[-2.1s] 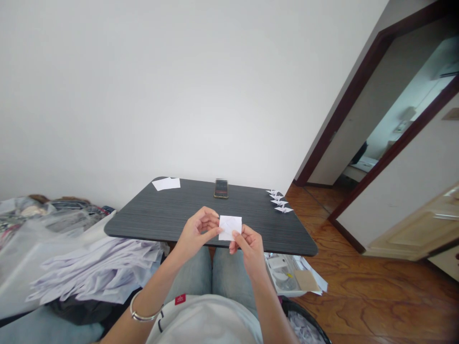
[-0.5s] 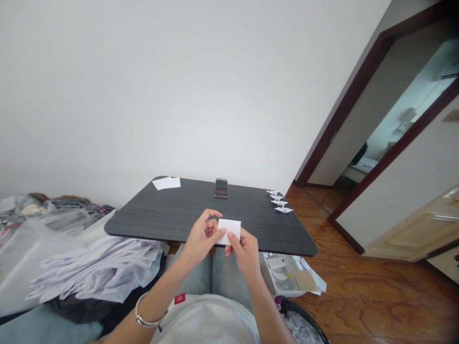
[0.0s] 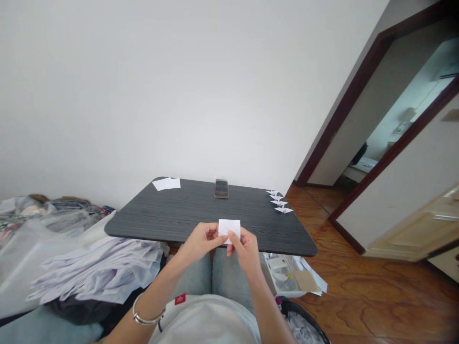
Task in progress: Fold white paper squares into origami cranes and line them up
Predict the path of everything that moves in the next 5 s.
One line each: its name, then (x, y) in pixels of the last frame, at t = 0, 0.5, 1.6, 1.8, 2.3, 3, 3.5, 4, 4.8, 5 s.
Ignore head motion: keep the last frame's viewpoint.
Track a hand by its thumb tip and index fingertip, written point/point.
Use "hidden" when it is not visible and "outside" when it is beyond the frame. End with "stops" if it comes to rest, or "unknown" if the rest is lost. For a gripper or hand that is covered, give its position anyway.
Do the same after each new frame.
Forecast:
folded white paper square: (229, 231) (229, 232) (221, 233) (220, 230) (222, 229) (222, 228) (220, 229) (219, 230) (228, 222) (229, 222)
left hand: (230, 238)/(230, 241) (224, 236)/(223, 245) (222, 230)/(221, 240) (221, 228)/(222, 237) (219, 224)/(218, 227) (219, 223)/(218, 229) (218, 224)/(216, 230) (221, 224)/(216, 222) (221, 227)/(222, 221) (223, 232)/(225, 225)
right hand: (229, 231)/(226, 237) (227, 232)/(225, 239) (231, 241)/(220, 241) (233, 234)/(225, 237) (227, 234)/(228, 240) (223, 234)/(225, 244) (226, 231)/(224, 242) (226, 231)/(226, 241) (233, 230)/(234, 230) (232, 232)/(234, 232)

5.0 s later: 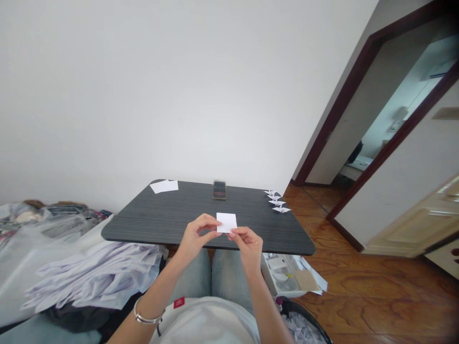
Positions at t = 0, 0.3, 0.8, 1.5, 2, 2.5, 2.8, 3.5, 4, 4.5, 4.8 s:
left hand: (221, 233)/(222, 226) (221, 234)/(221, 233) (222, 228)/(217, 233) (221, 228)/(217, 234) (220, 226)/(217, 232) stops

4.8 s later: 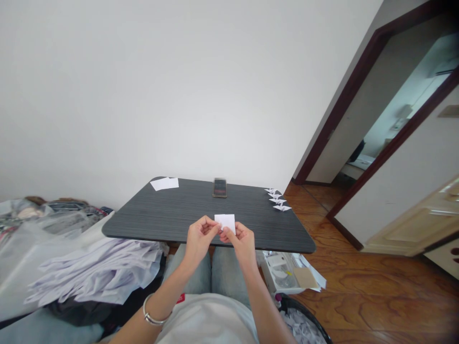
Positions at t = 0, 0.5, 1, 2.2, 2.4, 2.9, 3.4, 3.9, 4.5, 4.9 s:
folded white paper square: (225, 223) (226, 223) (222, 222) (223, 223) (224, 224) (223, 225) (223, 227) (223, 228) (218, 230) (214, 225)
left hand: (222, 225)/(217, 228) (223, 225)/(218, 227) (219, 224)/(211, 226) (220, 225)/(212, 225) (222, 226)/(213, 226) (227, 233)/(218, 213) (223, 234)/(218, 212) (216, 230)/(216, 211) (222, 234)/(221, 220) (218, 229)/(216, 217)
right hand: (225, 227)/(225, 228) (226, 226)/(224, 232) (227, 229)/(221, 230) (226, 230)/(226, 237) (228, 230)/(228, 238) (227, 230)/(228, 239) (226, 231)/(228, 240) (226, 232)/(228, 241) (222, 239)/(225, 245) (229, 234)/(228, 237)

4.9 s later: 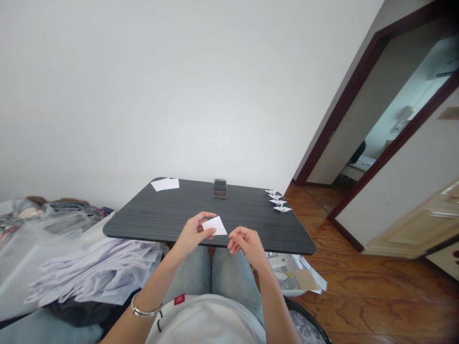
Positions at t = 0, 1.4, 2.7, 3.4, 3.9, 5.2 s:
folded white paper square: (214, 226) (219, 237) (218, 233) (219, 234) stops
left hand: (218, 230)/(217, 218) (221, 232)/(221, 236) (223, 229)/(215, 227) (224, 229)/(224, 230) (224, 230)/(224, 231) (224, 231)/(222, 237)

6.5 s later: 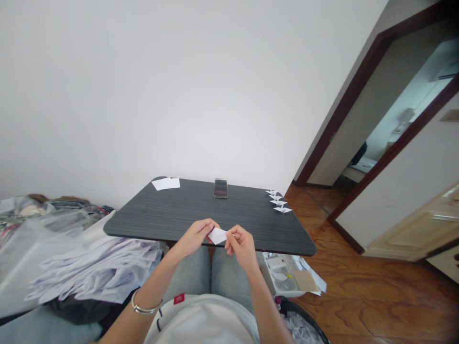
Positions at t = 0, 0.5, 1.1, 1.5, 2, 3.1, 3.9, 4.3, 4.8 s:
folded white paper square: (217, 235) (218, 238) (217, 239) (217, 239) (220, 235) (221, 223) (220, 224) (220, 223) (223, 221)
left hand: (218, 225)/(220, 233) (222, 231)/(221, 237) (223, 233)/(221, 238) (219, 233)/(217, 237) (212, 225)/(213, 227) (221, 224)/(216, 227) (221, 222)/(218, 226) (220, 222)/(217, 224) (221, 226)/(221, 219)
right hand: (226, 232)/(227, 238) (225, 232)/(225, 238) (225, 232)/(224, 237) (228, 231)/(227, 236) (231, 228)/(230, 233) (222, 224)/(224, 230) (222, 225)/(222, 231) (226, 221)/(221, 226) (225, 223)/(225, 227)

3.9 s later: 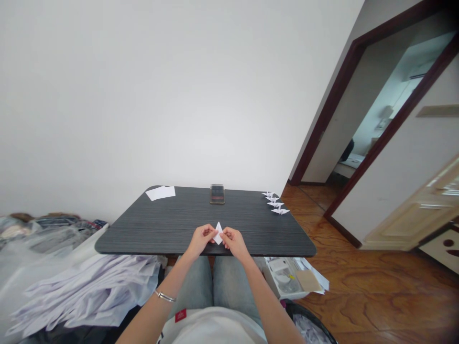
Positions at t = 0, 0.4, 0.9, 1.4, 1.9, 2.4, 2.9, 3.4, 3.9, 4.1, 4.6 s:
left hand: (219, 231)/(216, 236) (218, 231)/(215, 233) (220, 235)/(219, 228) (220, 236)/(220, 226) (217, 231)/(219, 226) (217, 230)/(217, 231) (217, 230)/(213, 234) (218, 233)/(215, 234) (217, 231)/(216, 230) stops
right hand: (220, 234)/(221, 239) (224, 229)/(220, 234) (223, 231)/(224, 236) (222, 231)/(223, 236) (223, 231)/(221, 234) (222, 233)/(221, 235) (219, 235)/(221, 227) (223, 231)/(221, 237) (224, 230)/(223, 240) (226, 228)/(222, 237) (225, 229)/(223, 235)

